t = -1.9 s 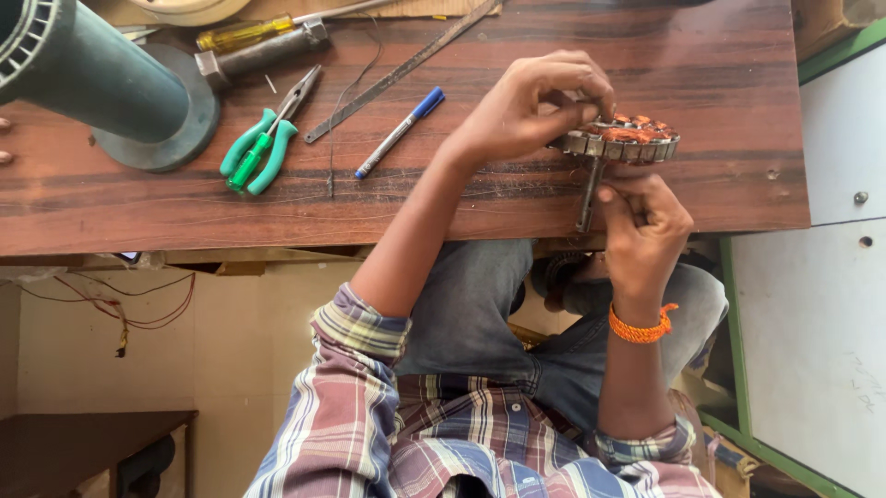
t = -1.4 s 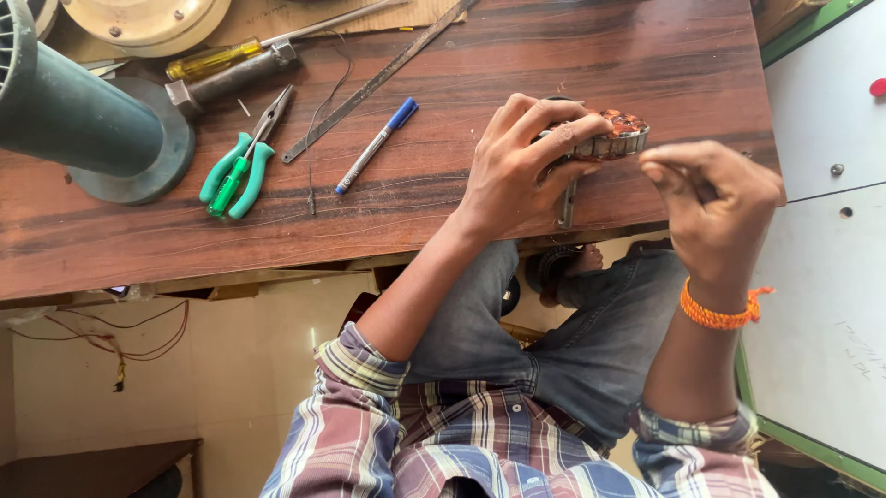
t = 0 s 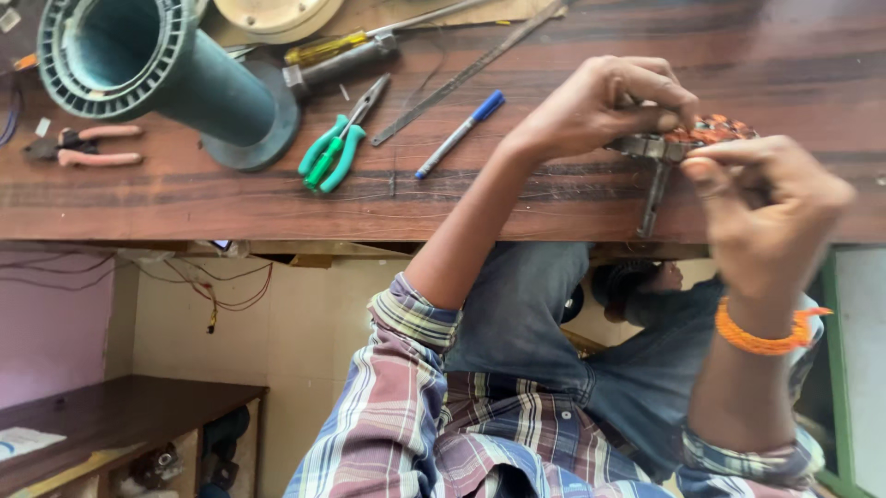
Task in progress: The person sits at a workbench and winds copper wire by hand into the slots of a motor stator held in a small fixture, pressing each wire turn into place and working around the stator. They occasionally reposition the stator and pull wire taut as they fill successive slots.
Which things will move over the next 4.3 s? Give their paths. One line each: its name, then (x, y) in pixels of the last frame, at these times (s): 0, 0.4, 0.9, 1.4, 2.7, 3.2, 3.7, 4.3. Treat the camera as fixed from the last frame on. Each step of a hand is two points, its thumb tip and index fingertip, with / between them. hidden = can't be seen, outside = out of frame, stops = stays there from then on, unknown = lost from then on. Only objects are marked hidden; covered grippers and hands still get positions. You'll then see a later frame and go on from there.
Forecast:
copper-wound motor stator with shaft: (681, 140) (681, 140) (688, 139) (699, 139) stops
thin copper wire strand: (687, 152) (653, 178) (726, 188) (737, 108) (673, 173) (764, 177) (739, 109) (746, 113)
left hand: (675, 127)/(693, 114) (661, 124)/(679, 115) (690, 174)/(706, 116) (702, 170)/(716, 114) (685, 124)/(704, 101) (708, 175)/(724, 115) (716, 170)/(727, 110) (715, 106)/(725, 92)
right hand: (697, 164)/(713, 164) (644, 186)/(654, 187) (750, 198)/(745, 196) (753, 94)/(761, 98) (671, 186)/(679, 193) (787, 180)/(804, 185) (755, 93)/(764, 99) (757, 115)/(777, 117)

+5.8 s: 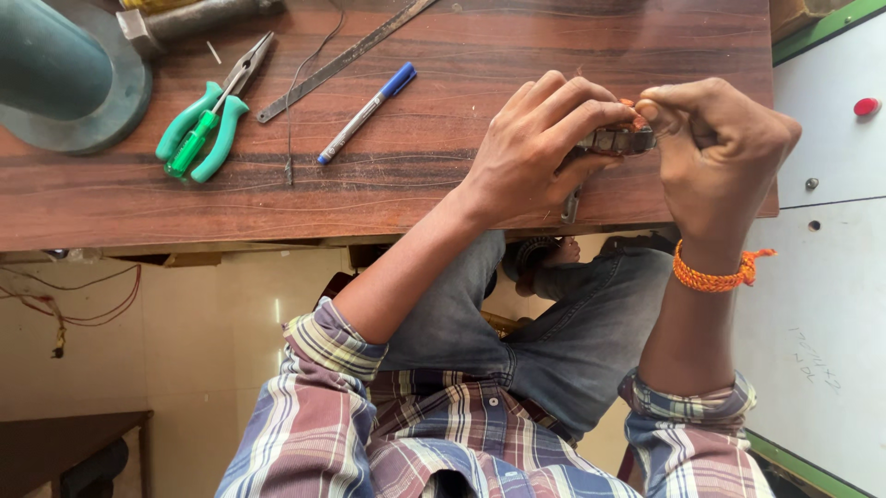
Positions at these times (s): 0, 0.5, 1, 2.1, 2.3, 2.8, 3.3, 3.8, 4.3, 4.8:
copper-wound motor stator with shaft: (597, 134) (610, 123) (598, 131) (597, 134) (598, 134) (595, 133) (599, 130) (608, 133) (596, 134) (606, 128)
thin copper wire strand: (633, 104) (632, 87) (584, 153) (632, 108) (631, 103) (632, 101) (587, 165) (651, 177) (629, 104) (633, 84)
left hand: (614, 161)/(628, 108) (636, 110)/(623, 87) (589, 122)/(605, 104) (613, 163)/(627, 110) (619, 163)/(628, 110) (620, 102)/(618, 88) (593, 115)/(610, 97) (628, 169)/(642, 113) (621, 167)/(618, 88) (628, 107)/(625, 72)
right hand: (649, 93)/(652, 100) (638, 82)/(652, 80) (586, 162)/(599, 164) (650, 103)/(656, 106) (646, 91)/(654, 97) (639, 90)/(657, 95) (583, 170)/(594, 180) (668, 173)/(674, 178) (642, 98)/(651, 97) (637, 83)/(653, 84)

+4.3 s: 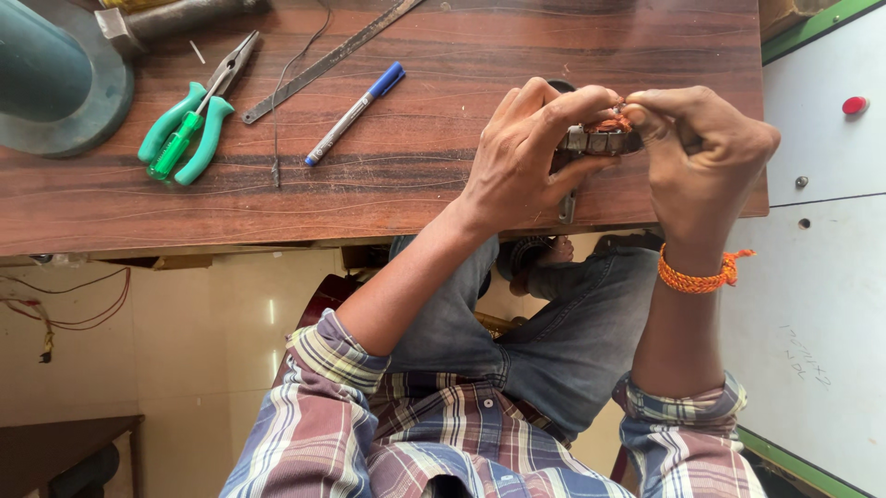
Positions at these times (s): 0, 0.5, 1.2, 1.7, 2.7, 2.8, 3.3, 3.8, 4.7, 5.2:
green-handled screwdriver: (183, 137) (183, 137) (183, 137) (183, 137) (183, 137) (183, 137) (183, 137) (183, 137) (150, 156) (218, 87)
copper-wound motor stator with shaft: (587, 133) (596, 126) (589, 126) (596, 126) (587, 129) (580, 130) (587, 137) (591, 126) (557, 118) (557, 118)
thin copper wire strand: (620, 102) (624, 83) (570, 174) (639, 156) (623, 87) (616, 98) (630, 88) (583, 165) hidden hidden
left hand: (613, 166)/(609, 86) (620, 106)/(616, 70) (582, 114)/(600, 92) (610, 163)/(609, 112) (597, 99)/(599, 87) (577, 104)/(589, 102) (604, 111)/(610, 99) (585, 111)/(603, 96) (130, 148)/(125, 145) (238, 96)/(208, 66)
right hand: (633, 96)/(642, 95) (628, 81)/(644, 82) (571, 184)/(577, 191) (661, 149)/(672, 159) (632, 74)/(652, 78) (633, 85)/(653, 93) (637, 71)/(655, 83) (582, 171)/(594, 187) (621, 223)/(611, 227) (631, 233)/(623, 240)

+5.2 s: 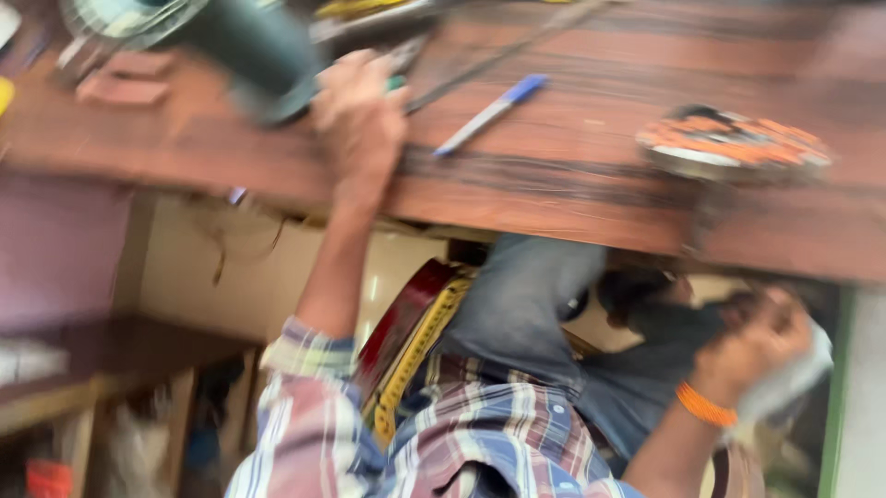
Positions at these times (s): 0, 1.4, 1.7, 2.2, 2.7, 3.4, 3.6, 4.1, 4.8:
green-handled screwdriver: (393, 84) hidden hidden (668, 316) (736, 293) (734, 243) (734, 243) (734, 245) (727, 235)
copper-wound motor stator with shaft: (731, 147) (731, 147) (731, 147) (731, 147) (731, 147) (713, 154) stops
left hand: (404, 93)/(388, 66) (559, 233)/(556, 240) (698, 312)/(714, 274) (712, 74)/(705, 73) (650, 112)/(650, 72) (723, 197)/(748, 151) (723, 195)/(746, 149) (727, 196)/(748, 149) (721, 191)/(744, 147)
right hand: (778, 287)/(765, 294) (710, 311)/(700, 311) (655, 306)/(648, 288) (691, 295)/(663, 291) (739, 300)/(759, 269) (713, 245)/(734, 230) (714, 247)/(734, 226) (713, 244)/(735, 224) (707, 237)/(732, 213)

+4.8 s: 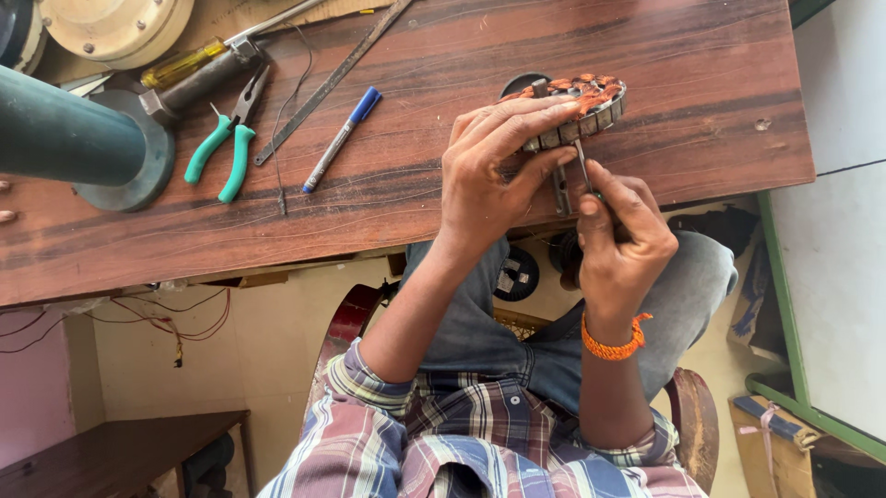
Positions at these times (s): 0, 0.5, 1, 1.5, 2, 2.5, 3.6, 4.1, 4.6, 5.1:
green-handled screwdriver: (590, 188) (589, 185) (595, 182) (601, 168) (602, 170) (607, 176) (609, 172) (606, 172) (647, 95) (655, 107)
copper-wound motor stator with shaft: (559, 112) (557, 110) (558, 112) (564, 109) (564, 105) (566, 113) (573, 108) (575, 100) (555, 98) (555, 98)
left hand: (569, 150)/(569, 104) (567, 149)/(570, 107) (573, 152)/(574, 105) (582, 146)/(579, 96) (584, 145)/(583, 96) (588, 156)/(591, 108) (595, 148)/(594, 98) (591, 136)/(593, 79) (504, 104)/(496, 56) (496, 180)/(505, 163)
right hand: (581, 193)/(594, 165) (568, 182)/(591, 153) (573, 180)/(596, 144) (600, 174)/(606, 140) (598, 169)/(614, 141) (602, 172)/(618, 148) (613, 172)/(623, 141) (611, 181)/(611, 149) (639, 99)/(646, 75) (588, 160)/(588, 149)

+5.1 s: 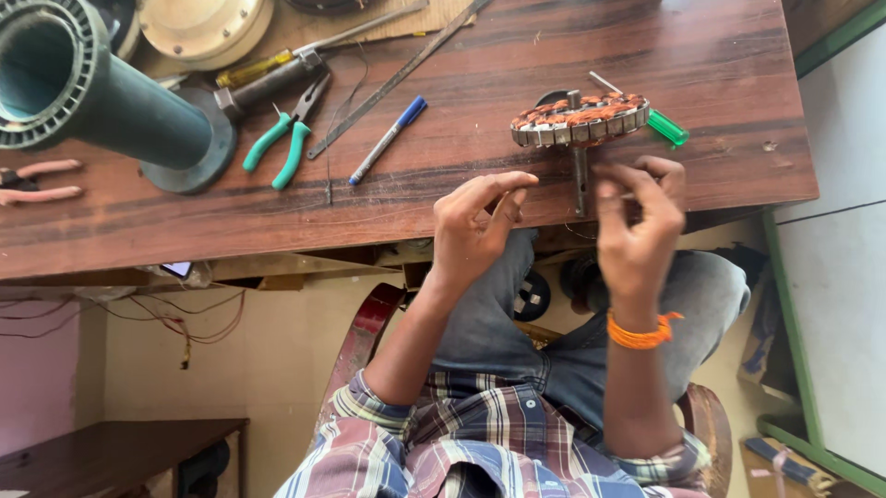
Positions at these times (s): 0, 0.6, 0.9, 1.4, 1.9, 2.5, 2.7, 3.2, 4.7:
copper-wound motor stator with shaft: (579, 122) (601, 121) (605, 124) (605, 125) (619, 123) (604, 126) (595, 121) (608, 126) (606, 131)
thin copper wire strand: (568, 180) (651, 172) (649, 125) (625, 77) (638, 66) (602, 159) (632, 161) (655, 130) (633, 127)
left hand: (520, 192)/(530, 176) (616, 150)/(606, 86) (616, 152)/(603, 99) (622, 150)/(612, 101) (638, 89)/(647, 68) (594, 113)/(608, 99) (604, 131)/(604, 88) (634, 152)/(616, 103) (605, 116)/(616, 96)
right hand: (604, 180)/(605, 170) (671, 169)/(666, 178) (656, 119)/(671, 129) (626, 69)/(642, 66) (642, 61)/(664, 61) (606, 167)/(615, 180) (639, 171)/(647, 177) (663, 128)/(679, 125) (643, 139)/(668, 136)

